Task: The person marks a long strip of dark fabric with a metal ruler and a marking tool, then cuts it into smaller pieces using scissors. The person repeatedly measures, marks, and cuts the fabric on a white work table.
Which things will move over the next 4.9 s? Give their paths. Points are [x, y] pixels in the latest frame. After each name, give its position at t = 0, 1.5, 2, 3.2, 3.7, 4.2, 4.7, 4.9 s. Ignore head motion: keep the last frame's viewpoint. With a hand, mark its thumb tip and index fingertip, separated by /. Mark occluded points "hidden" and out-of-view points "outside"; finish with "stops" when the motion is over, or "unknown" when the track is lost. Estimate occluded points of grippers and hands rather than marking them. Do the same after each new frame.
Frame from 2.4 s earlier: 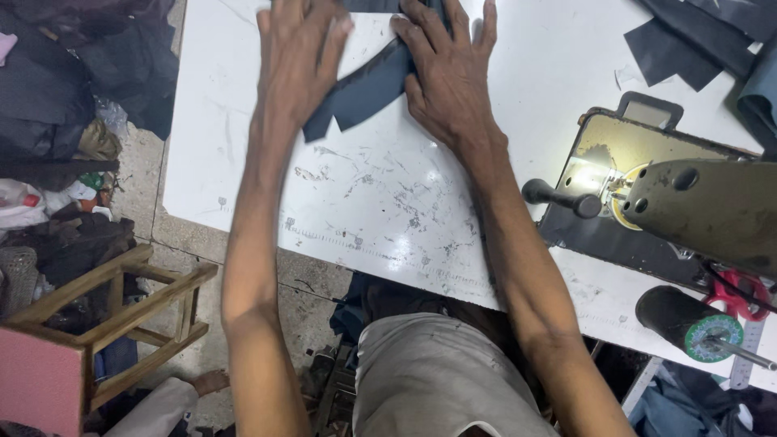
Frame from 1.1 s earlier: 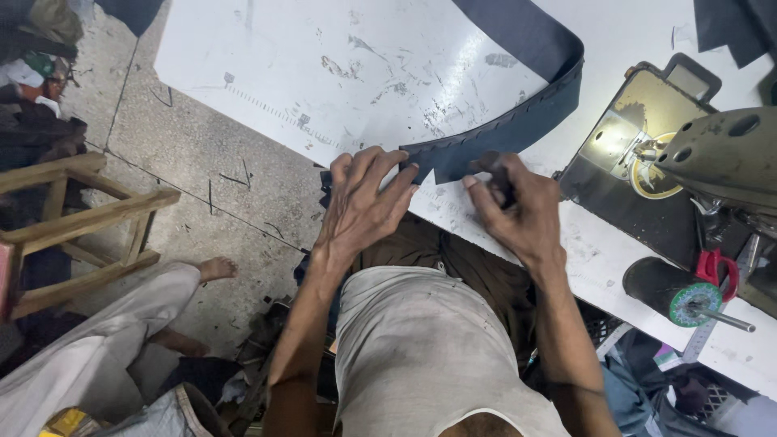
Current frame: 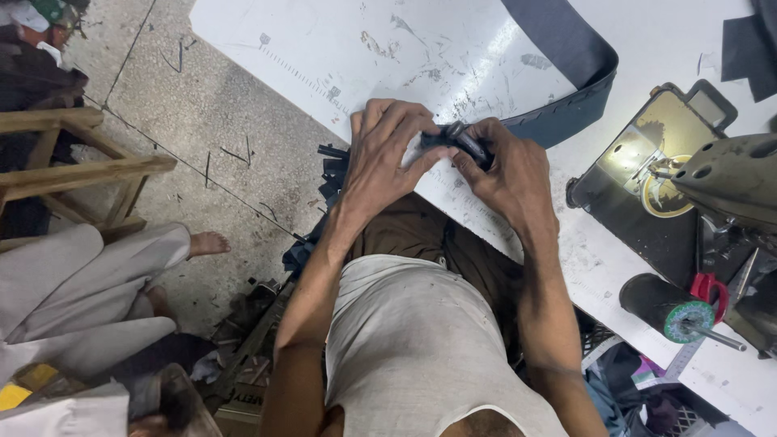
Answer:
long dark fabric strip: [595, 83] [575, 78] [580, 80] [583, 91] [574, 113] [567, 116] stops
dark metal pounding tool: [469, 143] [478, 137] [470, 146] [540, 147] [650, 132] stops
left hand: [445, 153]/[431, 133] [432, 144]/[416, 139] [423, 145]/[413, 139] [429, 159]/[420, 151] [455, 198]/[456, 200] [454, 194]/[457, 169] [452, 192]/[457, 157] [448, 185]/[440, 141]
right hand: [451, 158]/[471, 141] [460, 139]/[462, 133] [456, 145]/[458, 141] [535, 139]/[528, 135] [576, 180]/[653, 170] [469, 204]/[481, 201] [459, 207]/[469, 205] [460, 205]/[468, 204]

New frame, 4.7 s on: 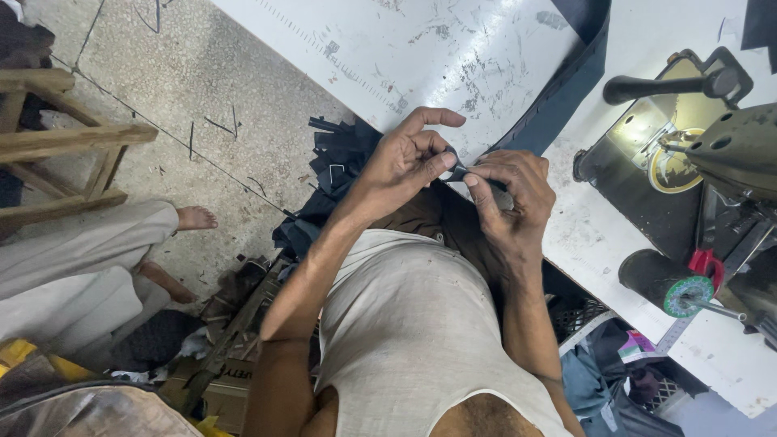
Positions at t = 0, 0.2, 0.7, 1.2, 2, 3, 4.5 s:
long dark fabric strip: [578, 79] [579, 74] [592, 54] [593, 58] [579, 79] [471, 185] [479, 189]
dark metal pounding tool: [670, 86] [670, 86] [670, 86] [670, 86] [670, 86] [670, 86] [525, 149]
left hand: [456, 160]/[461, 123] [452, 153]/[444, 105] [465, 169]/[461, 157] [469, 166]/[466, 153] [466, 164]/[458, 158] [485, 136]/[476, 126] [485, 152]/[489, 137]
right hand: [463, 177]/[473, 175] [464, 175]/[473, 174] [482, 165]/[492, 157] [480, 164]/[489, 155] [470, 169]/[478, 160] [498, 202]/[528, 169] [502, 158]/[512, 129]

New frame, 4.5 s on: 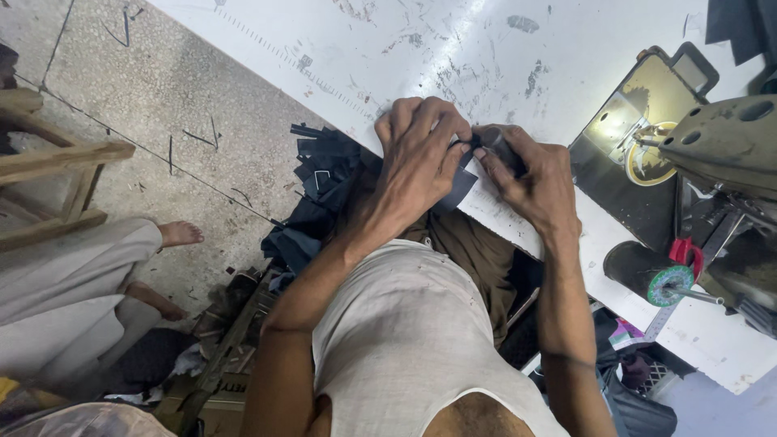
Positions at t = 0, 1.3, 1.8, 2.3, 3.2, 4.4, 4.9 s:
long dark fabric strip: [459, 188] [459, 192] [465, 151] [466, 127] [467, 83] outside outside
dark metal pounding tool: [500, 146] [527, 144] [632, 102] [632, 90] stops
black thread spool with green end: [648, 273] [648, 273] [648, 273] [675, 295] [697, 307] [637, 190] [637, 190]
red-handled scissors: [685, 248] [685, 248] [685, 248] [685, 248] [685, 248] [703, 221] [666, 242]
left hand: [462, 151]/[464, 136] [465, 147]/[471, 113] [486, 48]/[491, 33] unknown
right hand: [479, 156]/[486, 127] [518, 144]/[512, 143] [619, 91]/[606, 92] [655, 295]/[664, 293] [672, 286]/[726, 314] [691, 273]/[745, 250] [672, 269]/[693, 250]

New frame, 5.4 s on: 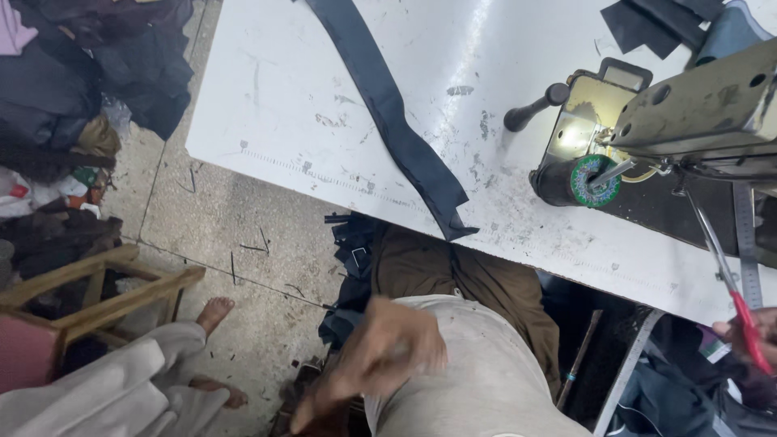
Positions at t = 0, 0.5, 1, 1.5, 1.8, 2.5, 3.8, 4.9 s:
long dark fabric strip: [385, 107] [404, 150] [402, 151] [423, 157] [430, 161] [437, 164] [355, 146] [335, 152]
dark metal pounding tool: [535, 107] [535, 107] [535, 107] [535, 107] [535, 107] [535, 107] [535, 107] [435, 153]
red-handled scissors: [736, 297] [560, 319] [517, 303] [528, 295] [532, 295] [529, 297] [692, 268] [692, 268]
left hand: [406, 268]/[418, 296] [434, 260]/[442, 269] [433, 260]/[442, 256] [459, 262]/[469, 254] [463, 259]/[474, 255] [475, 263]/[482, 261] [393, 181]/[383, 151] [381, 181]/[373, 156]
right hand: [690, 327]/[711, 323] [552, 356]/[588, 334] [516, 341]/[550, 303] [540, 325]/[564, 305] [536, 326]/[565, 308] [529, 324]/[558, 308] [582, 296]/[596, 268] [405, 161]/[406, 158]

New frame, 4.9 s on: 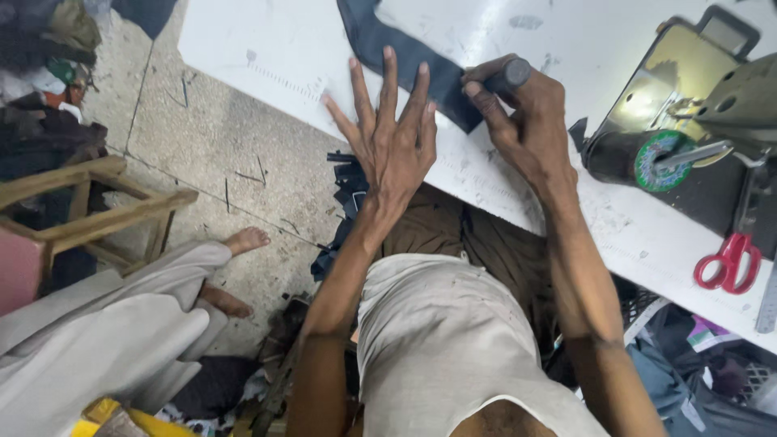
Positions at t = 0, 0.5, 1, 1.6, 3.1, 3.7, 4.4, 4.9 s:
long dark fabric strip: [395, 55] [408, 84] outside [452, 22] [458, 86] [442, 78] stops
dark metal pounding tool: [504, 76] [586, 17] stops
left hand: [432, 104]/[429, 69] outside outside [469, 125]/[478, 104] [442, 162]/[455, 150] [454, 166]/[435, 150] [440, 150]/[427, 151] [439, 153]/[427, 154]
right hand: [477, 82]/[476, 78] [569, 80]/[672, 46] [563, 178]/[579, 154] [547, 207]/[548, 197] [486, 175]/[481, 151] [463, 145]/[475, 139] [462, 142]/[472, 134] [458, 146]/[469, 137]

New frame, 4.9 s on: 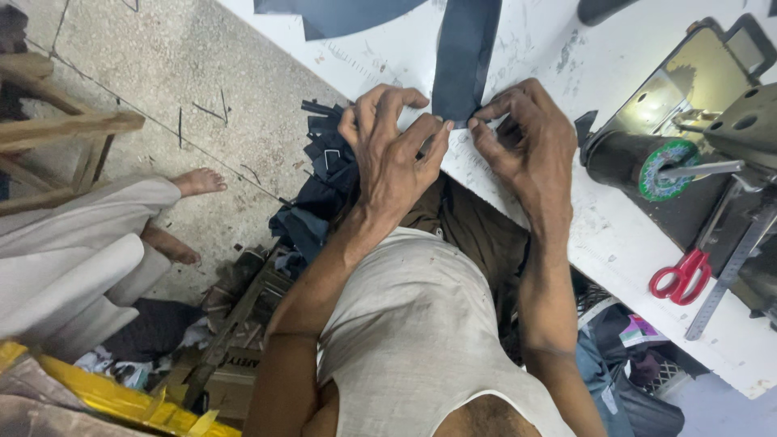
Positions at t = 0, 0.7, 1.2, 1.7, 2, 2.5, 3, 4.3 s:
long dark fabric strip: [465, 51] outside outside outside outside [479, 9] [471, 23] [470, 50]
dark metal pounding tool: [603, 8] [603, 8] [603, 8] outside [570, 106] [512, 121] [509, 117] [501, 119]
left hand: [447, 130]/[434, 130] [467, 126]/[455, 122] [463, 125]/[457, 117] [453, 125]/[449, 117] [448, 127]/[443, 118] [451, 133]/[440, 124] [444, 130]/[435, 130] [447, 127]/[389, 21]
right hand: [471, 126]/[484, 118] [508, 141]/[493, 119] [508, 147]/[502, 116] outside [560, 76]/[555, 81] [485, 129]/[506, 123] [483, 127]/[499, 126] [480, 132]/[498, 131]

